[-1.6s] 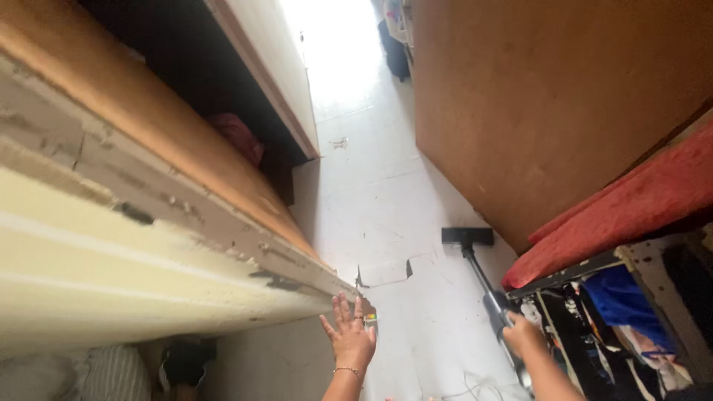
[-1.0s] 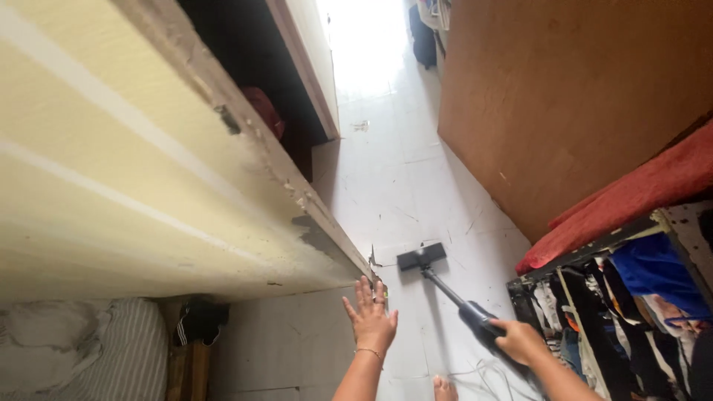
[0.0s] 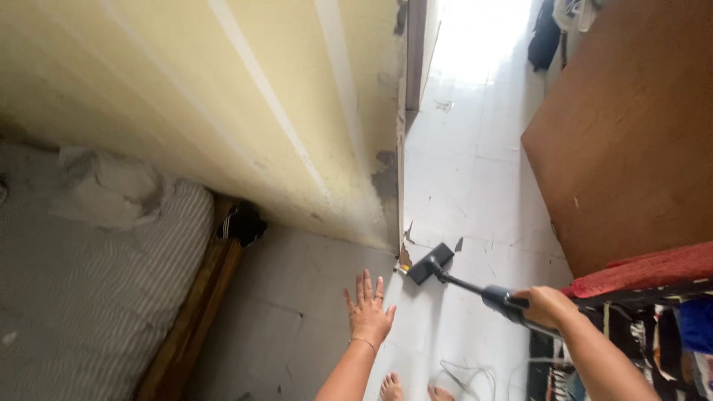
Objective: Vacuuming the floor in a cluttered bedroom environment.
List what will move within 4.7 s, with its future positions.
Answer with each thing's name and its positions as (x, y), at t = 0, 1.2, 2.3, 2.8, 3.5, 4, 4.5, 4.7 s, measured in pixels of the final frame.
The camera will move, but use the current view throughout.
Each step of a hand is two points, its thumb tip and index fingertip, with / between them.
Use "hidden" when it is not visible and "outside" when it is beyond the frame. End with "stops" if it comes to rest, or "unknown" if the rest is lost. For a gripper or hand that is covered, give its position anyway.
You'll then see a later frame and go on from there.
black corded stick vacuum cleaner: (494, 296) (409, 310) (329, 252) (330, 254) (311, 281) (297, 299) (278, 312) (258, 326)
left hand: (393, 306)/(377, 276) (351, 392)/(322, 377) (315, 351)/(288, 353) (308, 326)/(282, 330) (254, 398)/outside outside outside outside
right hand: (529, 313)/(508, 299) (440, 318)/(423, 305) (351, 255)/(340, 245) (356, 249)/(339, 243) (338, 275)/(321, 271) (325, 288)/(309, 280) (307, 290)/(288, 291) (287, 302)/(270, 306)

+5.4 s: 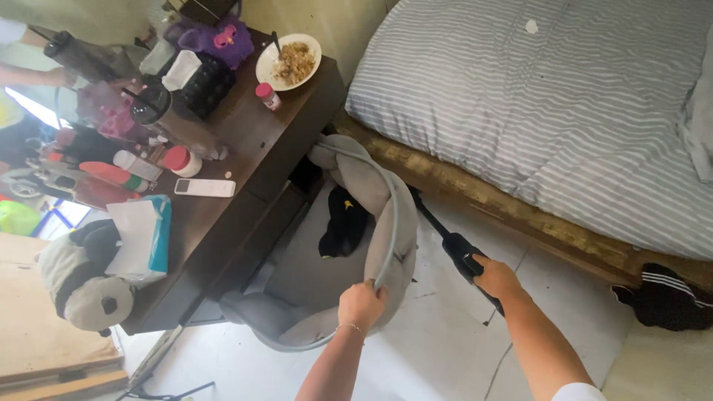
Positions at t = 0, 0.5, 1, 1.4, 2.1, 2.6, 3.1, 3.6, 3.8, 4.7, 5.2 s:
black corded stick vacuum cleaner: (455, 244) (509, 291) (457, 250) (452, 249) (514, 307) (460, 250) (494, 274) (549, 349) (527, 339) (519, 374) (457, 328)
right hand: (478, 282)/(473, 254) (562, 337)/(546, 304) (489, 286)/(480, 260) (482, 283)/(476, 255) (564, 364)/(558, 329) (486, 286)/(482, 258) (537, 316)/(530, 285) outside/(611, 379) outside/(584, 368) outside (516, 384)/(498, 347)

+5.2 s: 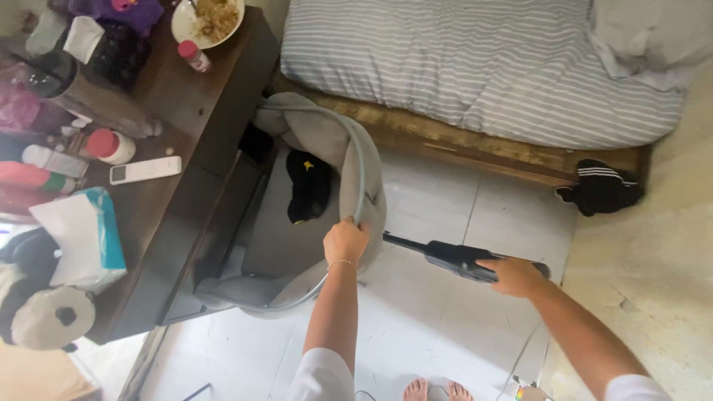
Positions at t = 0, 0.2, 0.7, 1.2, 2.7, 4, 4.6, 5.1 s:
black corded stick vacuum cleaner: (438, 253) (411, 244) (398, 247) (470, 266) (482, 280) (407, 250) (526, 297) (491, 238)
right hand: (496, 285)/(476, 259) (456, 271)/(440, 250) (424, 278)/(411, 253) (539, 303)/(525, 280) (551, 311)/(549, 290) (448, 279)/(448, 259) (595, 343)/(609, 324) (540, 270)/(548, 252)

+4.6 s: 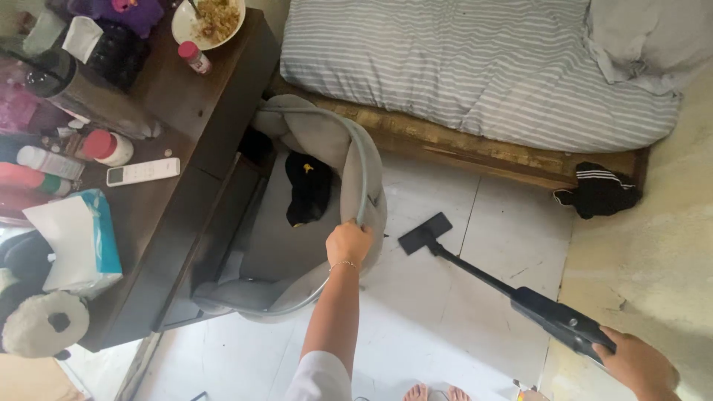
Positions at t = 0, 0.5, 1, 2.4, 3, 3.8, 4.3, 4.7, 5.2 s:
black corded stick vacuum cleaner: (524, 300) (488, 241) (490, 272) (471, 269) (471, 278) (413, 263) (514, 322) (489, 302) (487, 303)
left hand: (363, 226)/(356, 228) (363, 224)/(354, 228) (362, 223)/(355, 225) (359, 223)/(352, 224) (359, 224)/(351, 227) (357, 225)/(349, 228) (348, 228)/(341, 218) (330, 371)/(309, 348) outside
right hand: (593, 344)/(605, 325) (537, 273)/(544, 254) (551, 305)/(551, 281) (535, 299)/(532, 274) (535, 309)/(532, 286) (465, 299)/(446, 280) (588, 378)/(566, 339) (543, 348)/(525, 312) (532, 320)/(510, 293)

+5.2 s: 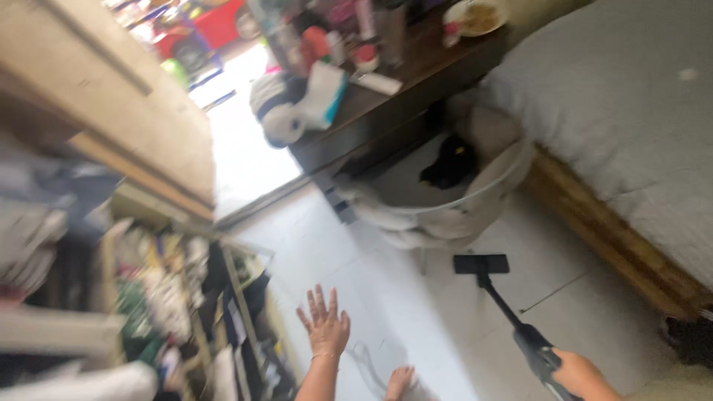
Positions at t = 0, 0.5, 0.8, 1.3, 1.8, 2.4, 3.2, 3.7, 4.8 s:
black corded stick vacuum cleaner: (527, 336) (510, 358) (468, 323) (389, 278) (400, 290) (352, 242) (343, 260) (318, 244) (317, 214)
left hand: (344, 313)/(331, 286) (328, 360)/(310, 335) (328, 358)/(311, 332) (307, 333)/(286, 310) (303, 319)/(283, 298) (305, 298)/(282, 282) (295, 300)/(276, 284) (294, 302)/(275, 287) (286, 239)/(267, 222)
right hand: (558, 372)/(552, 344) (551, 380)/(538, 349) (515, 355)/(496, 328) (413, 299)/(406, 277) (439, 307)/(422, 289) (374, 254)/(367, 240) (372, 270)/(360, 259) (343, 260)/(330, 251) (328, 224)/(326, 214)

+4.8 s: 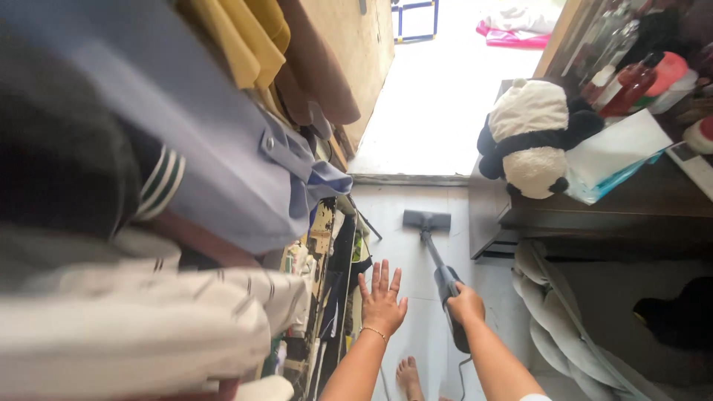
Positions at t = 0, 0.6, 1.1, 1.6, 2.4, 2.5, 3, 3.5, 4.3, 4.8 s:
black corded stick vacuum cleaner: (444, 277) (458, 297) (457, 251) (456, 218) (405, 205) (402, 203) (393, 205) (385, 192) (414, 221) (438, 226)
left hand: (405, 299)/(397, 268) (395, 284)/(387, 254) (392, 275)/(385, 247) (385, 247)/(376, 221) (383, 228)/(370, 207) (382, 227)/(370, 208) (381, 227)/(368, 206) (380, 229)/(367, 211) (391, 234)/(380, 212) (393, 234)/(383, 211)
right hand: (452, 300)/(453, 282) (476, 328)/(477, 307) (468, 272)/(471, 256) (464, 242)/(467, 226) (410, 224)/(410, 210) (405, 219)/(407, 206) (394, 219)/(397, 207) (383, 201)/(388, 193) (421, 236)/(425, 225) (448, 245)/(452, 233)

